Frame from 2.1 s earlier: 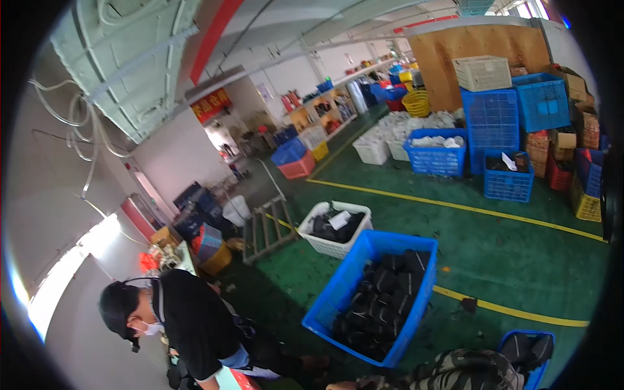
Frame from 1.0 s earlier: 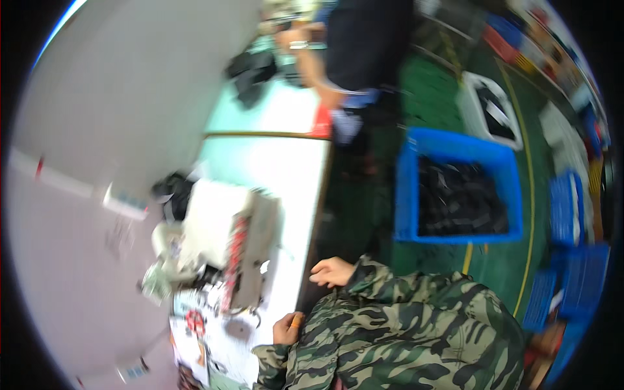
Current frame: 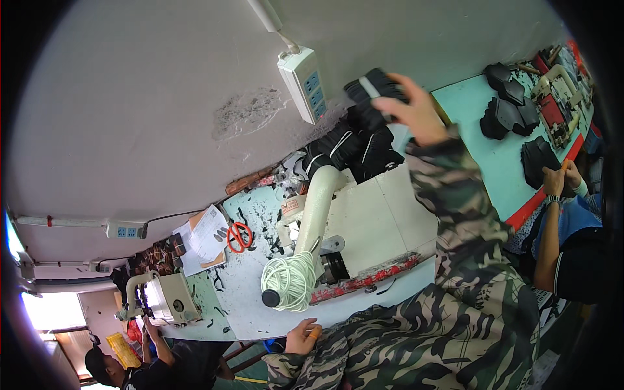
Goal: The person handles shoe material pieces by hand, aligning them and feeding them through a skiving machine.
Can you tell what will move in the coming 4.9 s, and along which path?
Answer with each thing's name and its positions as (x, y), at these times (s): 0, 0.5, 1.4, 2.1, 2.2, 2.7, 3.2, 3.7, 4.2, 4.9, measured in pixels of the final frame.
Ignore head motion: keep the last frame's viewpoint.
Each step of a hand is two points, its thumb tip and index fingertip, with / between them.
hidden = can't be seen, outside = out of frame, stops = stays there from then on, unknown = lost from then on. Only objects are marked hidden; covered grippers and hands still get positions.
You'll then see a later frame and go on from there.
stack of black shoe pieces: (374, 94) (367, 334) (308, 365) (305, 341) (297, 350) (296, 364) (304, 367) (319, 341) (317, 327) (272, 300)
white elastic band: (371, 90) (372, 332) (292, 371) (283, 348) (282, 351) (279, 367) (270, 377) hidden hidden hidden
left hand: (320, 327)/(318, 320) (361, 345)/(368, 317) (298, 360)/(302, 356) (266, 337)/(262, 334) (256, 332)/(254, 330) (281, 357)/(287, 351) (268, 371)/(266, 368) (265, 223)/(262, 217) (300, 278)/(293, 261) (266, 300)/(258, 296)
right hand: (385, 108)/(384, 84) (372, 335)/(358, 307) (313, 372)/(309, 354) (311, 355)/(306, 322) (307, 359)/(297, 328) (300, 372)/(293, 349) (313, 380)/(300, 351) (323, 353)/(324, 326) (315, 336)/(321, 314) (277, 310)/(281, 287)

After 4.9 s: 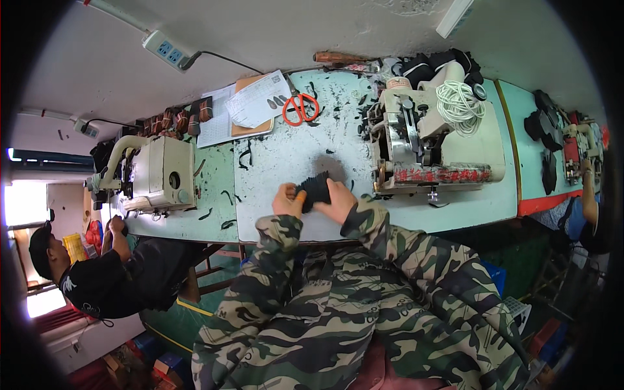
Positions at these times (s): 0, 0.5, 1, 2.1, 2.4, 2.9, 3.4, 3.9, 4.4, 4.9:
stack of black shoe pieces: (314, 191) (314, 183) (314, 184) (295, 178) (292, 177) (294, 177) (294, 177) (276, 183) (282, 186) (285, 186)
left hand: (305, 191)/(294, 186) (321, 194)/(295, 167) (320, 193)/(296, 163) (302, 189)/(282, 162) (299, 187)/(282, 164) (298, 186)/(280, 163) (298, 185)/(279, 163) (282, 190)/(259, 172) (288, 192)/(268, 175) (293, 194)/(270, 175)
right hand: (317, 204)/(330, 178) (324, 183)/(329, 186) (326, 185)/(327, 187) (300, 180)/(310, 181) (302, 179)/(309, 180) (306, 179)/(309, 182) (306, 179)/(313, 186) (296, 176)/(300, 167) (288, 185)/(298, 188) (294, 186)/(304, 185)

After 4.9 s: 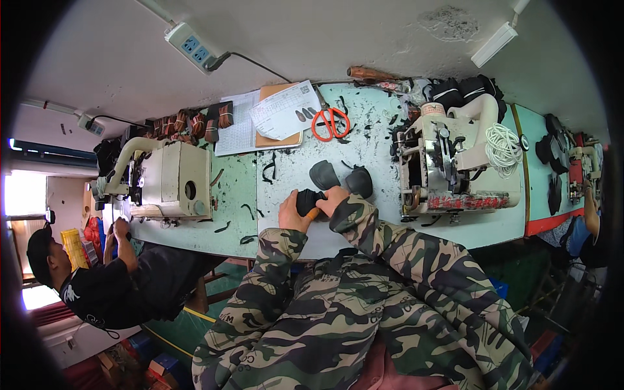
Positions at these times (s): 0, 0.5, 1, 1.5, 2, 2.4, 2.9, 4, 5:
stack of black shoe pieces: (309, 202) (301, 200) (317, 197) (315, 198) (309, 197) (312, 198) (311, 199) (296, 198) (319, 201)
small pile of dark shoe pieces: (359, 181) (355, 184) (363, 180) (363, 180) (363, 180) (363, 180) (363, 180) (355, 185) (377, 172)
small pile of dark shoe pieces: (325, 175) (325, 175) (325, 175) (325, 175) (325, 170) (329, 162) stops
left hand: (317, 211)/(295, 190) (312, 208)/(291, 186) (327, 211)/(307, 190) (319, 208)/(303, 189) (315, 205)/(298, 191) (320, 206)/(301, 191) (321, 206)/(301, 192) (303, 201)/(290, 192) (322, 196)/(321, 194)
right hand: (319, 202)/(328, 201) (347, 193)/(351, 193) (321, 203)/(330, 204) (329, 202)/(333, 202) (326, 186)/(331, 179) (316, 200)/(322, 202) (320, 199)/(321, 203) (350, 188)/(352, 186) (327, 208)/(327, 194)

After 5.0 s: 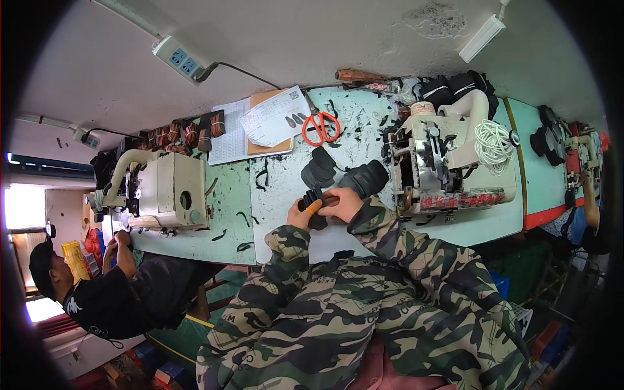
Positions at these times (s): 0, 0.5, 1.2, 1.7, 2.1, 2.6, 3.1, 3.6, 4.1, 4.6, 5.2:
stack of black shoe pieces: (313, 206) (313, 202) (303, 201) (326, 192) (377, 190) (468, 178) (474, 180) (455, 165) (442, 161) (456, 165) (456, 162)
left hand: (316, 201)/(315, 198) (317, 197)/(319, 194) (303, 192)/(309, 189) (335, 193)/(332, 186) (383, 203)/(375, 189) (466, 180)/(462, 180) (469, 164)/(471, 164) (452, 147)/(450, 154) (441, 146)/(442, 150) (452, 163)/(447, 157) (451, 158)/(444, 150)
right hand: (321, 212)/(321, 198) (324, 205)/(321, 196) (317, 184)/(324, 180) (337, 187)/(339, 186) (386, 199)/(388, 193) (480, 196)/(481, 189) (486, 183)/(491, 167) (468, 162)/(470, 153) (486, 139)/(483, 131) (466, 180)/(477, 165) (484, 186)/(481, 164)

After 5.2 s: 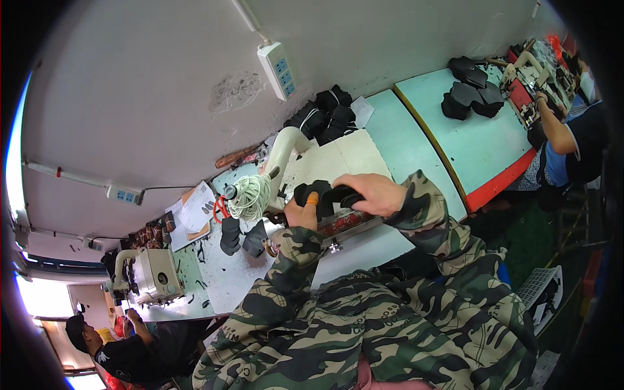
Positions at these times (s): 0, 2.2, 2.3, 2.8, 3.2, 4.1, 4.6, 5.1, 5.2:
stack of black shoe pieces: (317, 197) (328, 190) (323, 184) (325, 192) (337, 181) (348, 181) (346, 168) (328, 199) (331, 200)
left hand: (317, 193)/(312, 188) (327, 190)/(318, 186) (327, 184)/(319, 183) (328, 194)/(321, 187) (335, 195)/(334, 175) (354, 180)/(336, 162) (334, 173)/(329, 164) (332, 195)/(327, 182) (323, 185)/(324, 178)
right hand: (355, 206)/(341, 187) (363, 159)/(364, 145) (356, 162)/(357, 152) (365, 167)/(366, 156) (348, 190)/(344, 172) (354, 193)/(353, 162) (349, 175)/(346, 160) (344, 203)/(331, 178) (345, 201)/(333, 176)

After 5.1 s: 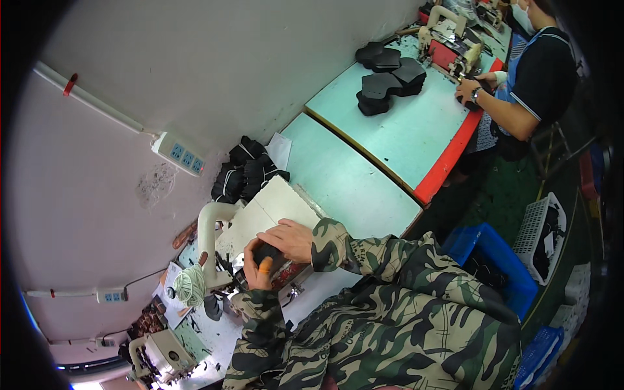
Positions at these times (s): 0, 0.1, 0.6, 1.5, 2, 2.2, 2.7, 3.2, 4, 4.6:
stack of black shoe pieces: (267, 256) (270, 256) (275, 285) (246, 307) (245, 311) (246, 308) (242, 312) (242, 311) (250, 307) (245, 310)
left hand: (268, 253)/(260, 242) (258, 245)/(257, 238) (263, 284)/(271, 276) (244, 293)/(248, 283) (243, 297)/(245, 284) (243, 293)/(245, 281) (243, 292)/(245, 281) (243, 294)/(246, 284) (246, 291)/(248, 282) (247, 287)/(249, 278)
right hand: (285, 253)/(262, 236) (285, 251)/(263, 234) (276, 284)/(275, 272) (277, 282)/(273, 276) (273, 283)/(265, 275) (276, 283)/(267, 273) (271, 284)/(264, 275) (274, 284)/(267, 274) stops

